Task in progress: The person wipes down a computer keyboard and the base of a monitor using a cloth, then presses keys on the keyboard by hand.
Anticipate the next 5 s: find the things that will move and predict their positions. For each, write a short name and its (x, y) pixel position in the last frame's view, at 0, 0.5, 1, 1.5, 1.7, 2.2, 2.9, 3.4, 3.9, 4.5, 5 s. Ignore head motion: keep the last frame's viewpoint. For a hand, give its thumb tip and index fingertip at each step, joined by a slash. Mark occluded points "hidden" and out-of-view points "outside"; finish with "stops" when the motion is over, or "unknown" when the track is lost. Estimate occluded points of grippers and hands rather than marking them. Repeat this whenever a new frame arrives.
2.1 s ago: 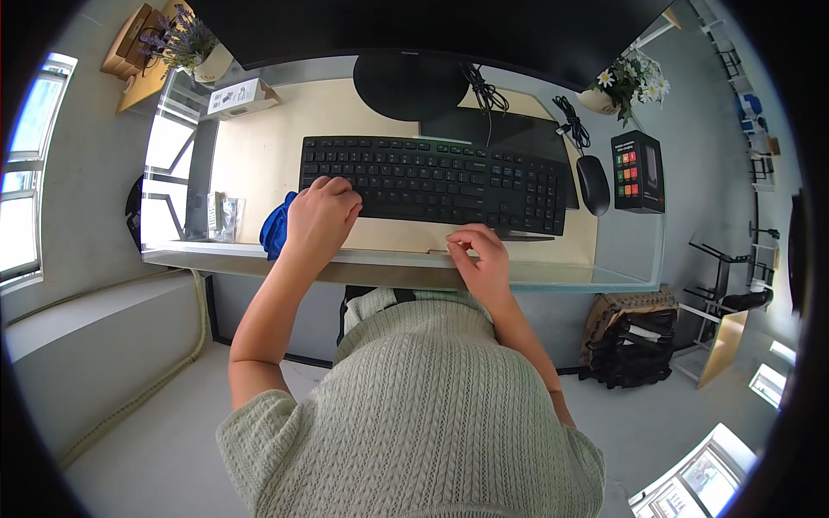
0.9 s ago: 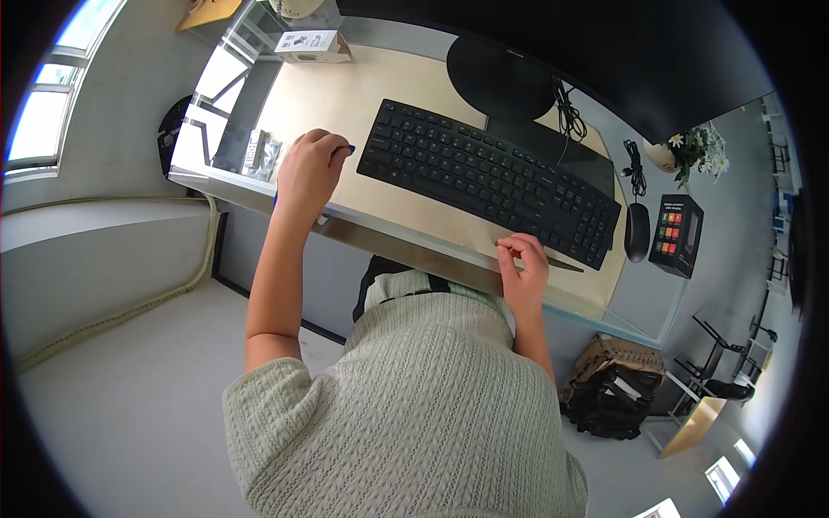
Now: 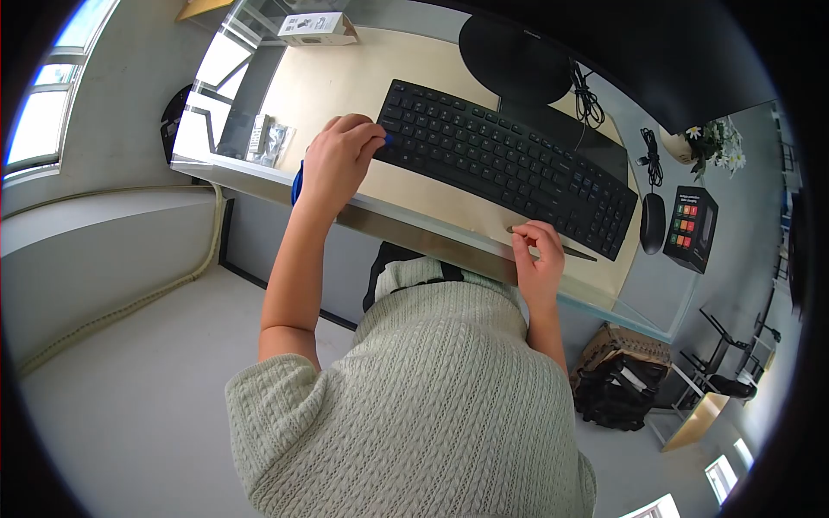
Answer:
blue cleaning cloth: (303, 181) (296, 173) (320, 134) (322, 151) (316, 161) (301, 191) (329, 230) (375, 149) (332, 134) (419, 152) (541, 253)
left hand: (374, 136)/(374, 136) (365, 114)/(365, 114) (395, 79)/(398, 74) (384, 100)/(390, 92) (378, 112)/(383, 104) (367, 139)/(372, 130) (363, 161)/(367, 160) (409, 82)/(411, 80) (408, 97)/(414, 98) (504, 140)/(511, 137) (552, 225)/(564, 198)

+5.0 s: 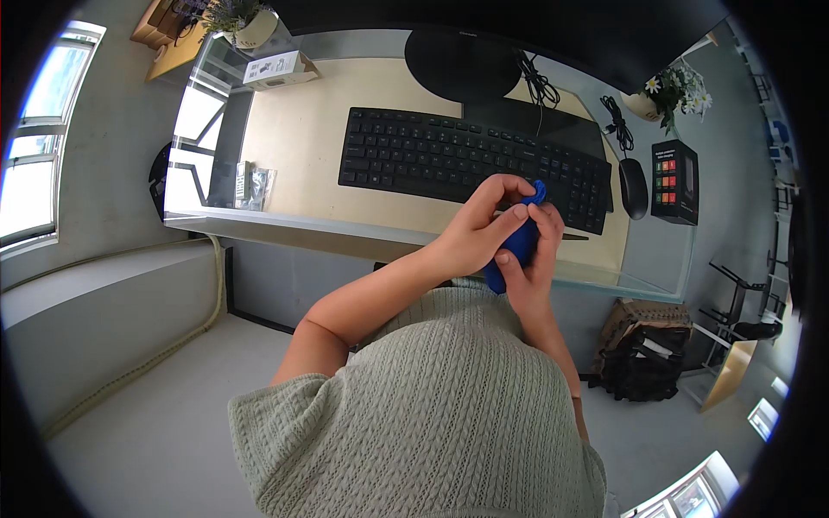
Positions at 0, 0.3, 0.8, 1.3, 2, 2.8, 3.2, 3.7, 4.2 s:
blue cleaning cloth: (516, 242) (492, 231) (392, 141) (391, 133) (445, 132) (538, 158) (579, 172) (620, 194) (621, 210)
left hand: (520, 212)/(527, 184) (466, 207)/(481, 177) (329, 79)/(337, 75) (347, 114)/(353, 115) stops
right hand: (506, 250)/(530, 209) (487, 213)/(501, 181) (377, 114)/(377, 102) (373, 106)/(363, 102) (422, 114)/(410, 113) (520, 137)/(508, 131) (561, 152)/(550, 144) (602, 168)/(593, 162) (616, 184)/(611, 173)

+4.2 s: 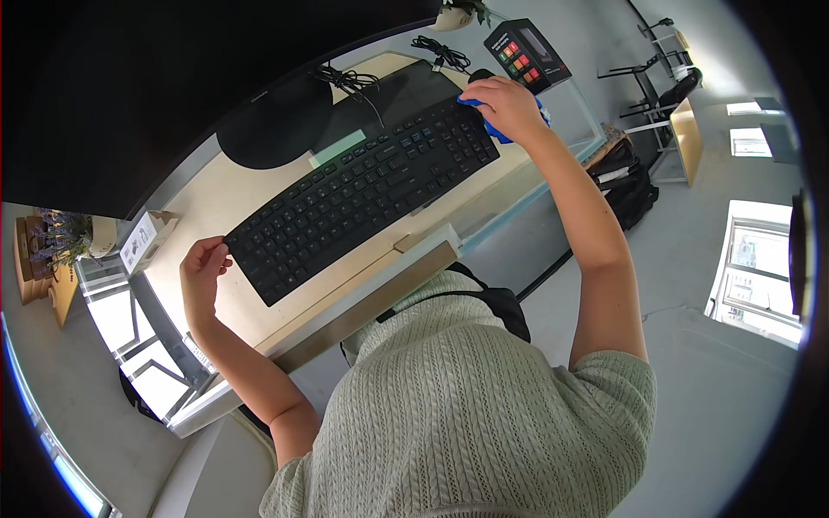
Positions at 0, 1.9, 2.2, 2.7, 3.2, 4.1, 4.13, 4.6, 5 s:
blue cleaning cloth: (499, 122) (497, 167) (491, 163) (514, 205) (486, 169) (502, 209) (502, 209) (497, 211) (492, 222)
right hand: (478, 105)/(466, 99) (484, 130)/(482, 115) (473, 123)/(467, 113) (499, 171)/(493, 162) (470, 131)/(465, 121) (494, 170)/(479, 150) (494, 169)/(479, 150) (475, 170)/(470, 159) (466, 189)/(463, 168)

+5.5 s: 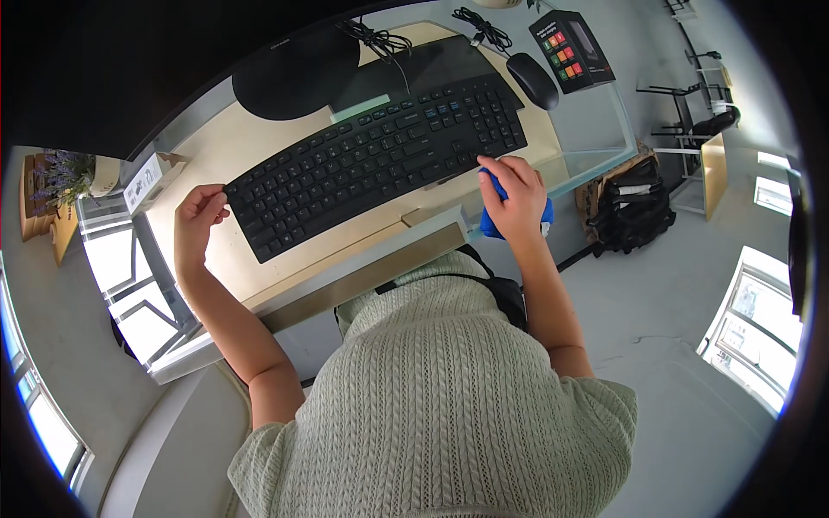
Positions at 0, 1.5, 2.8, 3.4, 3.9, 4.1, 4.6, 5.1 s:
right hand: (482, 175)/(482, 158) (455, 177)/(458, 159) (458, 176)/(457, 162) (465, 171)/(473, 155) (502, 158)/(517, 145) (504, 157)/(520, 145) (506, 157)/(521, 144) (508, 153)/(520, 138)

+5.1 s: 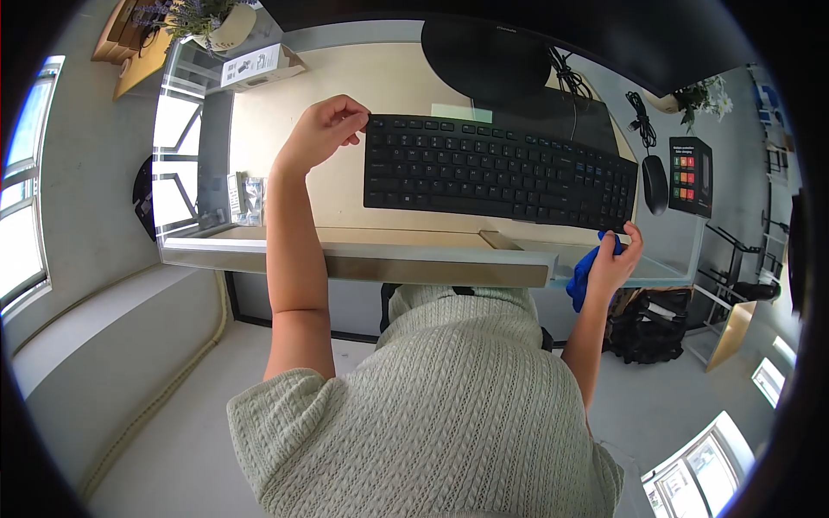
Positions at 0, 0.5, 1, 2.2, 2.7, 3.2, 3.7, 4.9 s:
blue cleaning cloth: (589, 271) (559, 261) (513, 248) (533, 262) stops
left hand: (363, 116)/(366, 118) (367, 114)/(365, 119) (369, 116)/(365, 120) (364, 109)/(363, 117) (364, 105)/(363, 113) (364, 101)/(363, 110) (362, 100)/(361, 108) (380, 128)/(370, 111)
right hand: (612, 232)/(626, 226) (559, 221)/(566, 209) (460, 222)/(455, 214) (498, 230)/(493, 214) (523, 227)/(526, 212) (508, 225)/(504, 212) stops

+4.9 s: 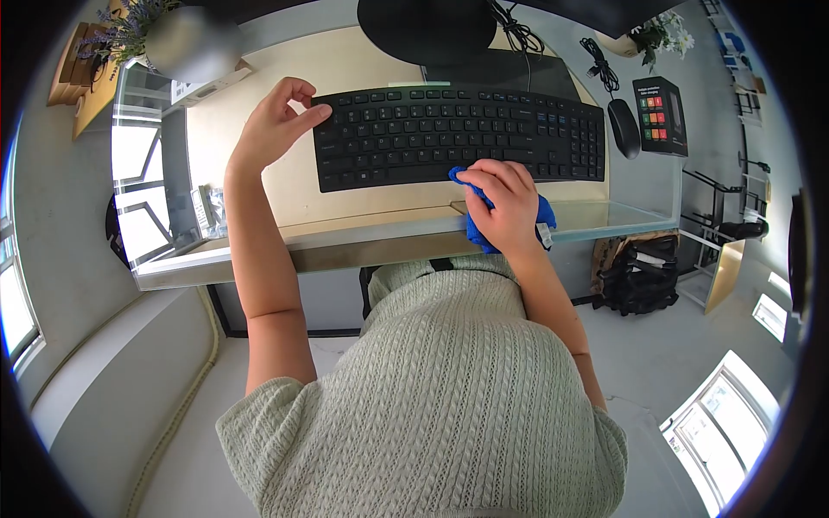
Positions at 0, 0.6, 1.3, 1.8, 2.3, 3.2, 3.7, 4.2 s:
left hand: (325, 109)/(313, 96) (347, 140)/(329, 94) stops
right hand: (472, 186)/(465, 177) (470, 188)/(462, 178) (453, 199)/(437, 192) stops

